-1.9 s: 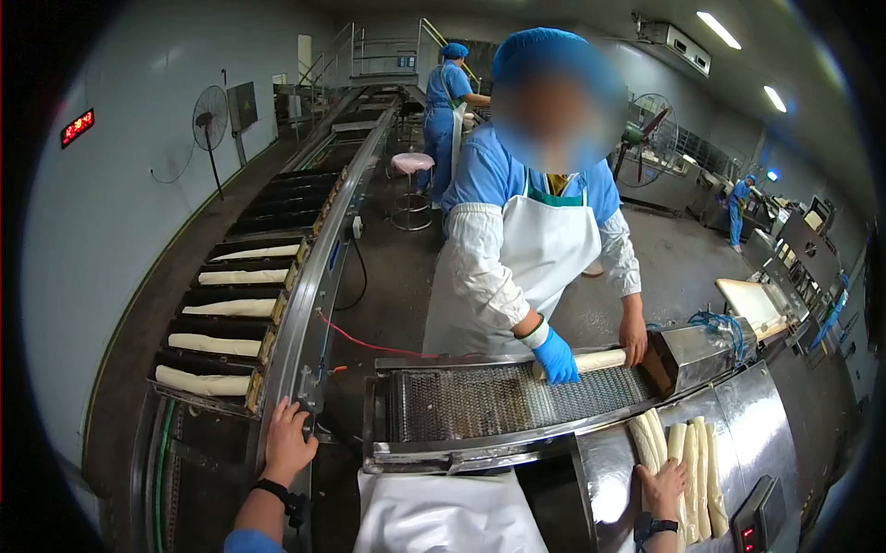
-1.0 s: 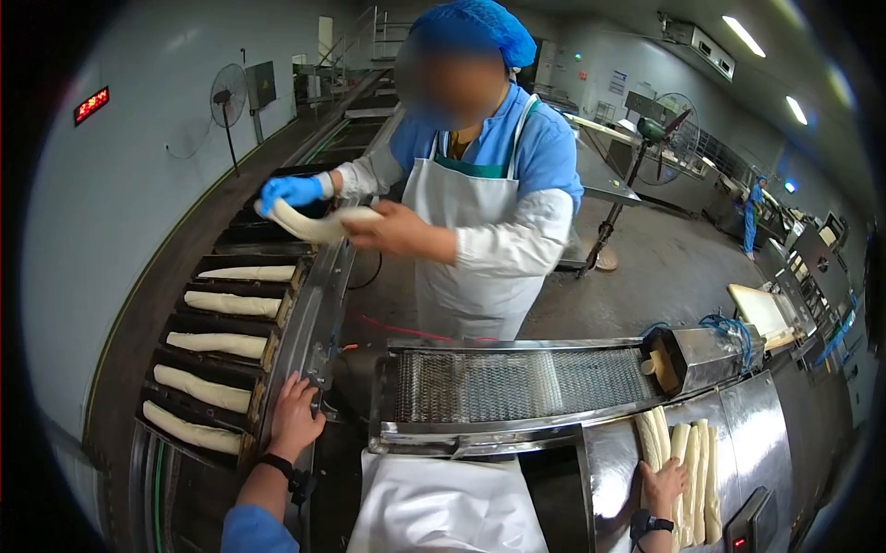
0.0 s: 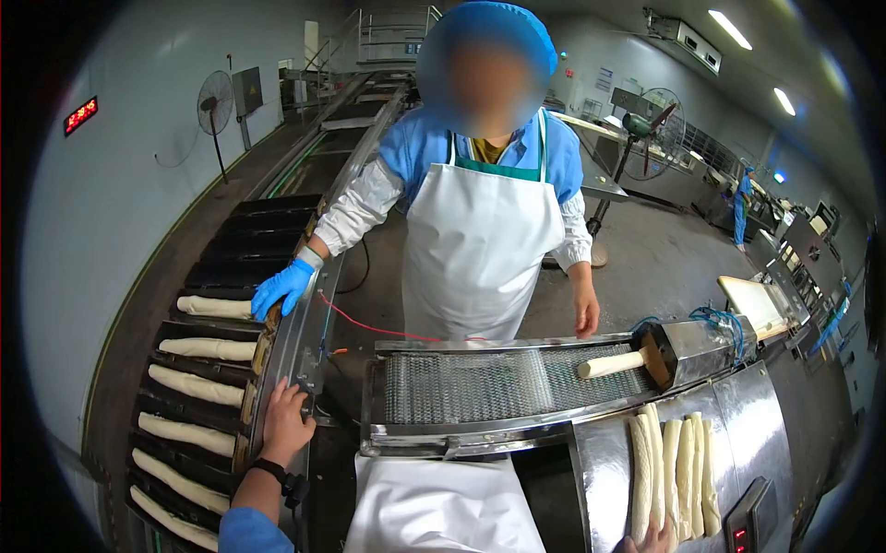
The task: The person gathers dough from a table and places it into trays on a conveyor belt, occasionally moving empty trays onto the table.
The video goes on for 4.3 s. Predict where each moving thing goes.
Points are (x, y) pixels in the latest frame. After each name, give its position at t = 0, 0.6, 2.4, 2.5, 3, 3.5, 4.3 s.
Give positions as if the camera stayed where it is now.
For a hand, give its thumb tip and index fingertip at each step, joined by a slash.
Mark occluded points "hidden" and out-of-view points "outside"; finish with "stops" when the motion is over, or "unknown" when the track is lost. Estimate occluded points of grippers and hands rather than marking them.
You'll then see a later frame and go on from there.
dough log: (641, 477) (614, 482) (196, 330) (190, 331) (173, 316) stops
dough log: (651, 474) (644, 462) (218, 312) (218, 312) (218, 312) (217, 358) (176, 402)
dough log: (659, 470) (633, 478) (568, 397) (517, 391) (231, 299) (209, 327) (190, 375)
left hand: (309, 419)/(304, 396) (308, 416)/(303, 394) (229, 359)/(205, 347) (218, 349)/(191, 343) (215, 360)/(195, 349) (223, 361)/(216, 357) (202, 375)/(191, 372)
right hand: (629, 541)/(656, 518) (619, 511)/(628, 500) (595, 440)/(598, 436) (569, 410)/(562, 407) (333, 291)/(318, 273) (415, 323)/(408, 317) (415, 327)/(413, 323)

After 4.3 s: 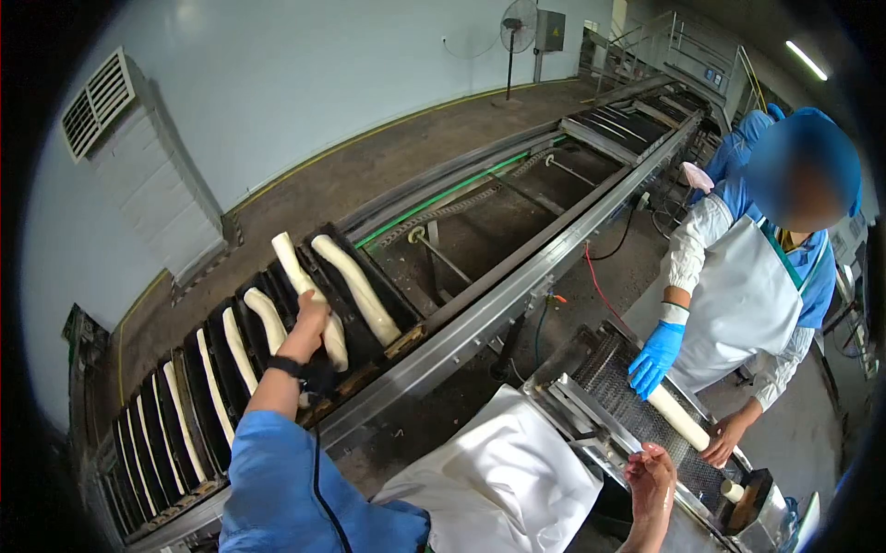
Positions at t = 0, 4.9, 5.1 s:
left hand: (325, 307)/(311, 291) (664, 407)/(680, 386) (656, 420)/(666, 405)
right hand: (650, 459)/(648, 447) outside outside

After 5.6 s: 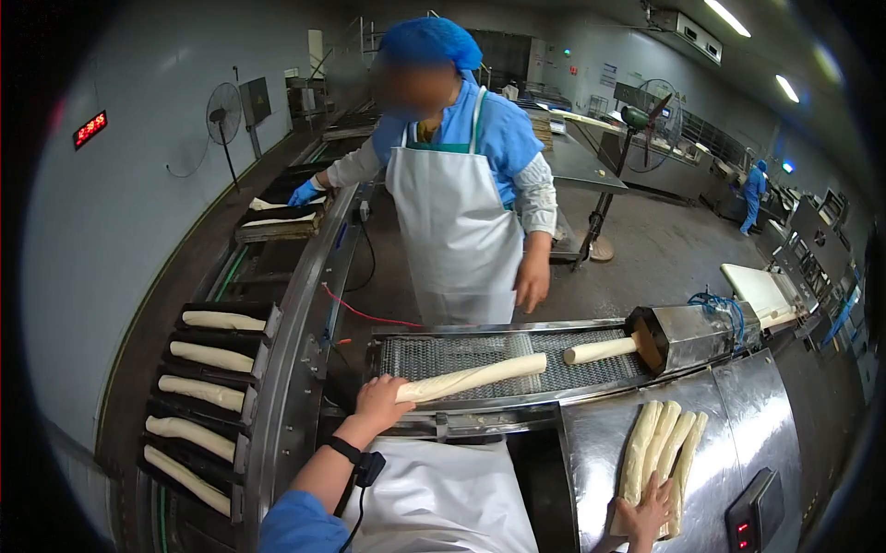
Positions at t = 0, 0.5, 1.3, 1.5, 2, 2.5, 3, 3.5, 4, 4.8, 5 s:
twisted dough log: (468, 377) (429, 377) (187, 298) (146, 351) (146, 351) (146, 351) (146, 351) (146, 351) (146, 351) hidden hidden
dough log: (634, 460) (634, 460) (634, 460) (634, 460) (546, 452) (128, 332) (181, 342) (188, 368) (173, 399) hidden hidden
left hand: (413, 407)/(406, 386) (391, 416)/(382, 400) (227, 272)/(236, 278) (214, 309)/(216, 320) (206, 348)/(182, 365) (186, 392)/(179, 399) (199, 343)/(185, 345) (196, 364)/(190, 376) (256, 356)/(238, 333) (286, 363)/(288, 343) (285, 361)/(285, 340)
right hand: (615, 509)/(657, 475) (612, 521)/(639, 515) (609, 511)/(639, 494) (605, 509)/(634, 489) (553, 449)/(544, 425) (303, 362)/(303, 290) (579, 411)/(601, 372) (629, 443)/(652, 430) (612, 431)/(658, 414) (563, 411)/(583, 395) (557, 374)/(581, 361)

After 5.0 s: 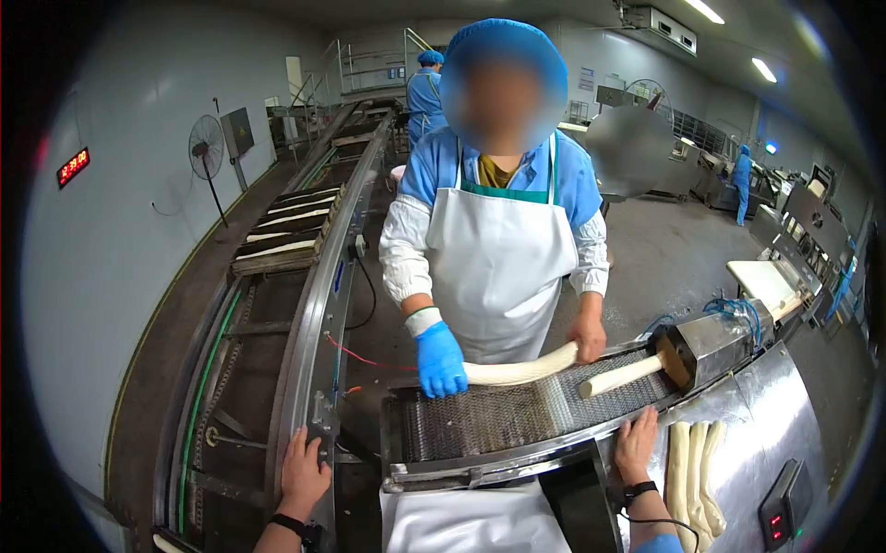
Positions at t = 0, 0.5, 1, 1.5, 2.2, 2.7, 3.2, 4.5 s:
dough log: (622, 375) (594, 376) (598, 396) (670, 473) (684, 474) (685, 461) stops
left hand: (322, 466)/(317, 441) (313, 459)/(305, 436) (320, 461)/(314, 438) (331, 463)/(324, 442) (304, 458)/(300, 438) (285, 452)/(281, 432) (286, 438)/(283, 419) (297, 409)/(295, 390)
right hand: (626, 425)/(647, 407) (564, 398)/(564, 384) (582, 444)/(594, 422) (689, 532)/(693, 526) (669, 491)/(672, 473) (624, 472)/(648, 454) (596, 441)/(625, 421) (579, 384)/(594, 351)

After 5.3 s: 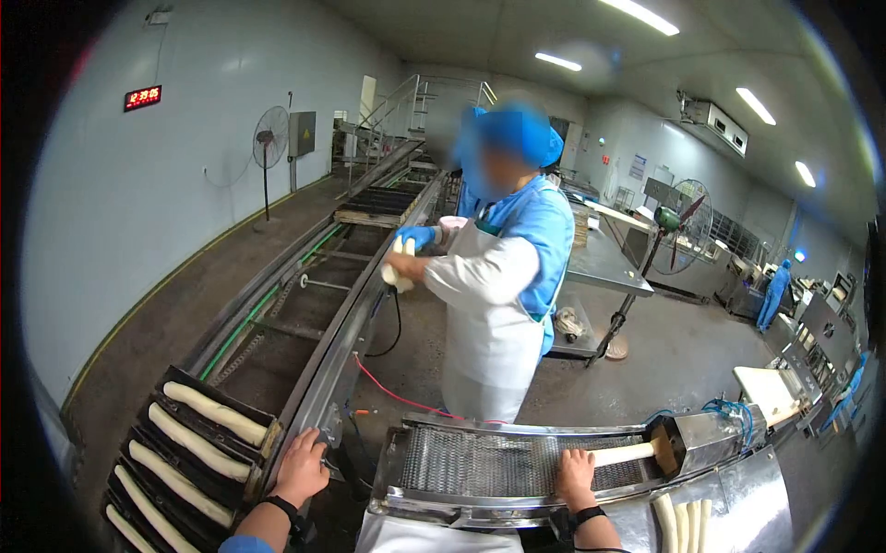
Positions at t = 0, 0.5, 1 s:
dough log: (616, 455) (615, 498) outside
left hand: (323, 465)/(324, 445) (312, 481)/(312, 460) unknown
right hand: (566, 466)/(566, 455) (633, 542)/(637, 532) unknown

